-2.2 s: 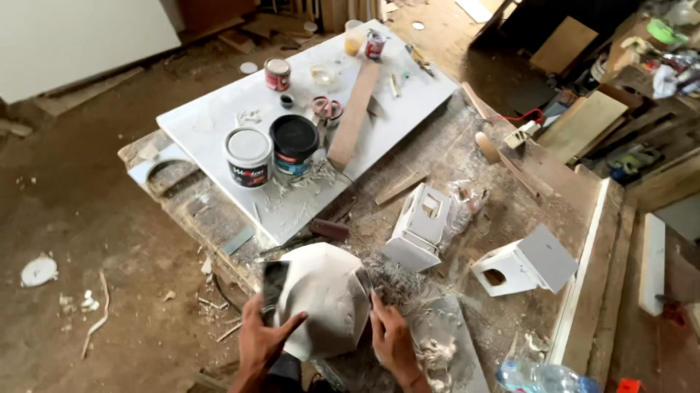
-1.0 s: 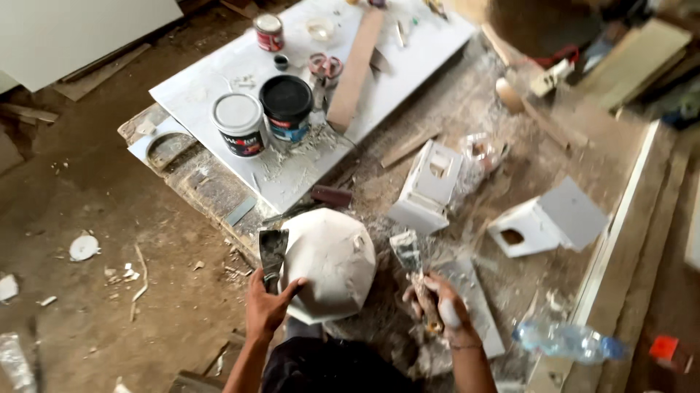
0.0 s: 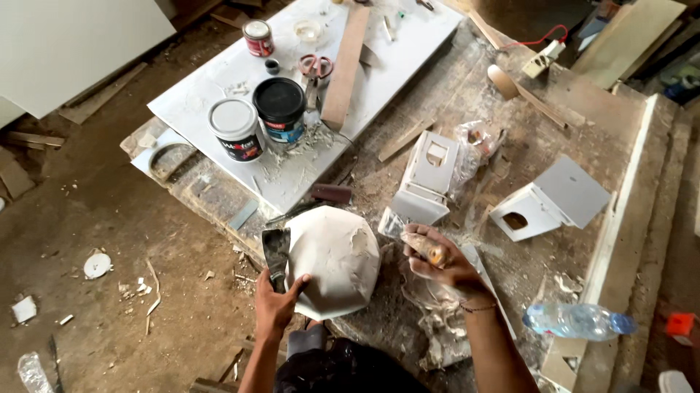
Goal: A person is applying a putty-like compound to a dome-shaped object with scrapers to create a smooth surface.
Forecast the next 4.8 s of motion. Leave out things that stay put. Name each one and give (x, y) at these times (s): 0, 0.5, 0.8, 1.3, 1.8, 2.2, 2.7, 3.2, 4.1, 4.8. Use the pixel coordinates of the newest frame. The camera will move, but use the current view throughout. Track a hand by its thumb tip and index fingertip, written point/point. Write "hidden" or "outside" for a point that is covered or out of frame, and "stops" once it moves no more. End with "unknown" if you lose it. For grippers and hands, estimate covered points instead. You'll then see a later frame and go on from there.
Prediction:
wooden-handled putty knife: (412, 239) (402, 217) (393, 214) (330, 274) (417, 213) (362, 236) (402, 207) (388, 230) (391, 212) (386, 256)
left hand: (308, 277)/(265, 268) (308, 274)/(260, 270) (310, 273)/(267, 267) (307, 278)/(267, 266) (313, 277)/(286, 263) (309, 278)/(285, 267) (311, 275)/(281, 265) (307, 276)/(284, 266) (310, 274)/(272, 262) (305, 277)/(285, 268)
right hand: (413, 264)/(405, 233) (394, 219)/(397, 215) (383, 210)/(392, 215) (322, 277)/(335, 272) (421, 203)/(416, 214) (351, 239)/(355, 235) (406, 196)/(403, 205) (382, 234)/(386, 231) (387, 210)/(387, 213) (389, 255)/(377, 259)

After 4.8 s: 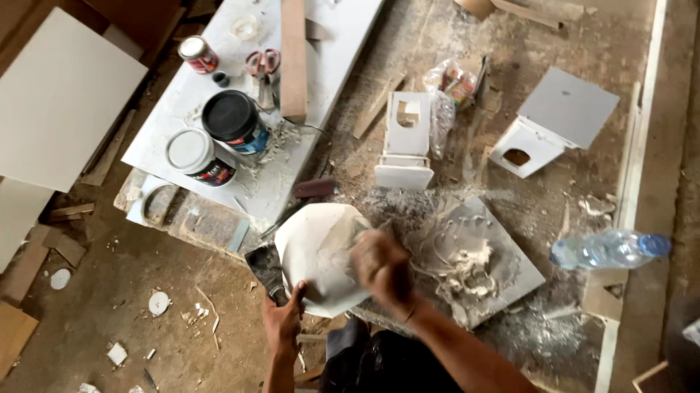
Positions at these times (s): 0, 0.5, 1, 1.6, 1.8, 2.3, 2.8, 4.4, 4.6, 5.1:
wooden-handled putty knife: (366, 247) (400, 213) (440, 239) (517, 321) (602, 334) outside outside (408, 201) (404, 197) (336, 262)
dark-handled metal scraper: (269, 275) (270, 273) (268, 275) (310, 278) (431, 235) (413, 219) (398, 171) (252, 381) (266, 310) (273, 298)
left hand: (303, 284)/(285, 278) (304, 282)/(280, 279) (302, 284)/(272, 283) (336, 279)/(320, 266) (416, 235)/(409, 234) (391, 242)/(390, 224) (370, 180)/(370, 181) (276, 364)/(278, 361) (287, 310)/(283, 309) (302, 295)/(289, 299)
right hand: (367, 246)/(359, 252) (396, 212)/(394, 211) (435, 236)/(432, 231) (502, 320)/(494, 314) (610, 338)/(612, 337) outside outside (404, 194)/(409, 209) (394, 194)/(394, 202) (330, 264)/(332, 266)

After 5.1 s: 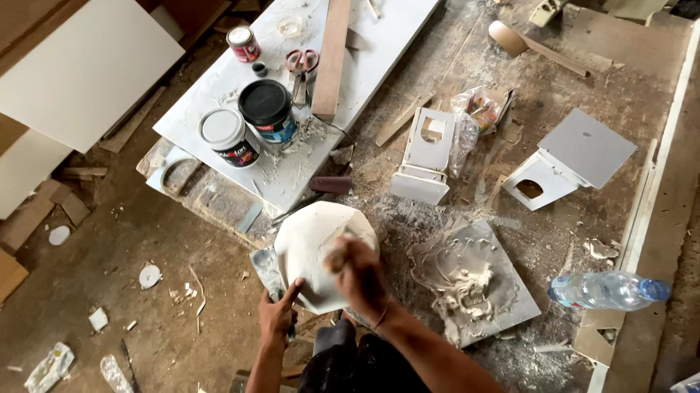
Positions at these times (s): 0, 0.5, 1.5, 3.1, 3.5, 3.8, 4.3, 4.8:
wooden-handled putty knife: (340, 251) (345, 306) (367, 238) (334, 259) (330, 273) (316, 274) (320, 310) (438, 221)
left hand: (299, 281)/(284, 284) (298, 283)/(277, 285) (298, 280)/(276, 283) (297, 281)/(266, 285) (297, 278)/(276, 283) (296, 278)/(276, 280) (297, 282)/(285, 285) (294, 289)/(286, 295)
right hand: (333, 252)/(335, 254) (356, 301)/(346, 305) (362, 234)/(365, 231) (333, 250)/(334, 242) (334, 270)/(331, 268) (319, 269)/(319, 268) (326, 298)/(324, 287) (450, 214)/(440, 213)

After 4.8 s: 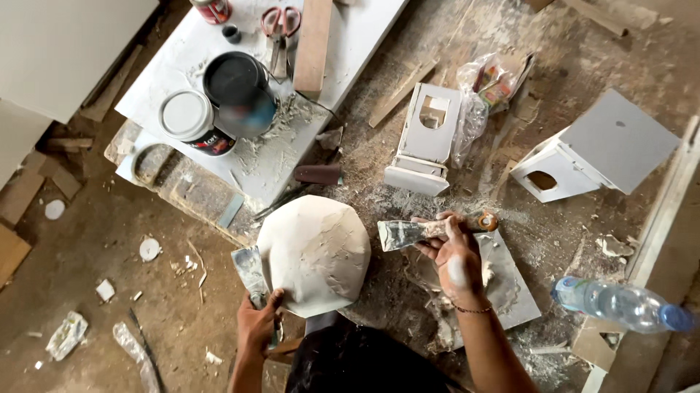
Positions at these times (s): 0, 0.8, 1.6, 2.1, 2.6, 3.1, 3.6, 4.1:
wooden-handled putty knife: (435, 229) (359, 207) (419, 207) (290, 294) (523, 320) (452, 317) (543, 366) (438, 237)
left hand: (281, 294)/(273, 298) (280, 303)/(265, 302) (286, 288)/(270, 285) (287, 288)/(265, 289) (282, 290)/(266, 289) (282, 287)/(264, 292) (288, 286)/(270, 291) (284, 288)/(266, 285)
right hand: (449, 221)/(438, 219) (363, 206)/(363, 212) (421, 195)/(414, 194) (290, 294)/(301, 285) (515, 314)/(519, 307) (455, 332)/(457, 333) (570, 387)/(568, 376) (457, 239)/(450, 232)

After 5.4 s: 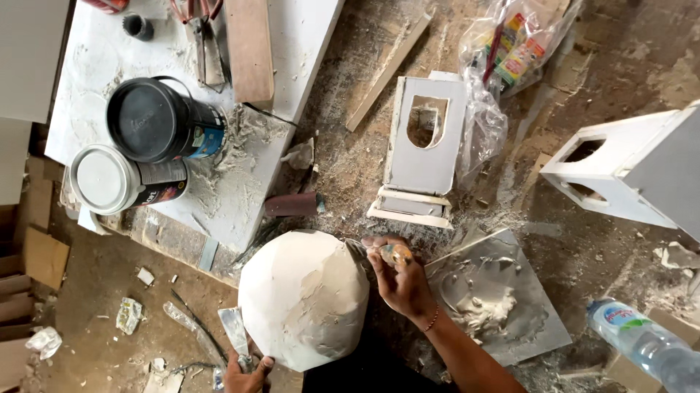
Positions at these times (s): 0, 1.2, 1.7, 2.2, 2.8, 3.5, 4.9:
white faceted dome: (303, 299) (299, 299) (299, 316) stops
wooden-handled putty knife: (380, 252) outside outside (500, 375) outside outside outside
dark-handled metal scraper: (238, 342) (237, 335) (406, 352) (445, 334) (437, 361) (506, 374) (433, 310)
left hand: (271, 353)/(250, 338) (273, 353)/(258, 354) outside/(400, 371) (429, 392)/(434, 366) outside outside (423, 360)/(420, 336)
right hand: (375, 258)/(372, 248) outside/(529, 391) outside (527, 386)/(517, 371) outside outside outside

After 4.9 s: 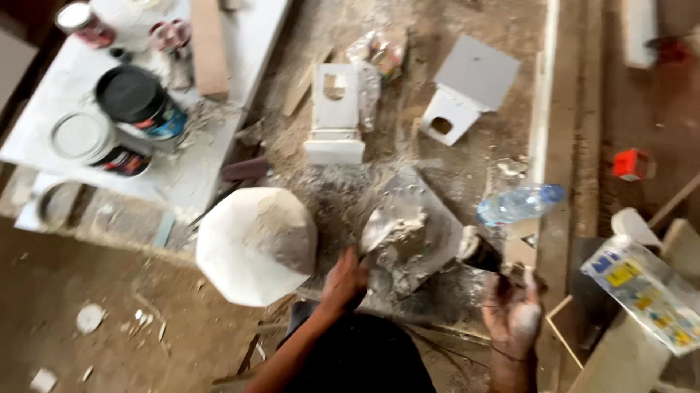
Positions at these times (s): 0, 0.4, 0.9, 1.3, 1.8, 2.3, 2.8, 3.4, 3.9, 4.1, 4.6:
white faceted dome: (256, 246) (256, 246) (256, 246) (258, 248) (260, 256) (243, 292) (286, 236) (292, 256) (271, 261) (270, 254) (277, 247)
wooden-handled putty knife: (498, 262) (470, 254) (459, 232) (372, 214) (309, 234) (292, 282) (341, 208) (397, 181) (462, 231) (436, 222) (402, 209)
dark-handled metal scraper: (372, 242) (386, 231) stops
left hand: (368, 266)/(363, 255) (329, 302)/(331, 278) (361, 284)/(355, 264) (205, 264)/(184, 274) (193, 264)/(214, 260) (176, 312)/(200, 276) (208, 291)/(218, 253) (292, 292)/(229, 264) (243, 292)/(190, 242) (222, 276)/(191, 217) (229, 248)/(213, 190)
right hand: (527, 275)/(525, 272) (502, 256)/(494, 254) (495, 235)/(483, 238) (399, 200)/(376, 217) (333, 204)/(315, 221) (313, 215)/(291, 245) (342, 146)/(325, 182) (435, 155)/(396, 169) (485, 222)/(465, 212) (458, 215)/(454, 208) (416, 220)/(389, 200)

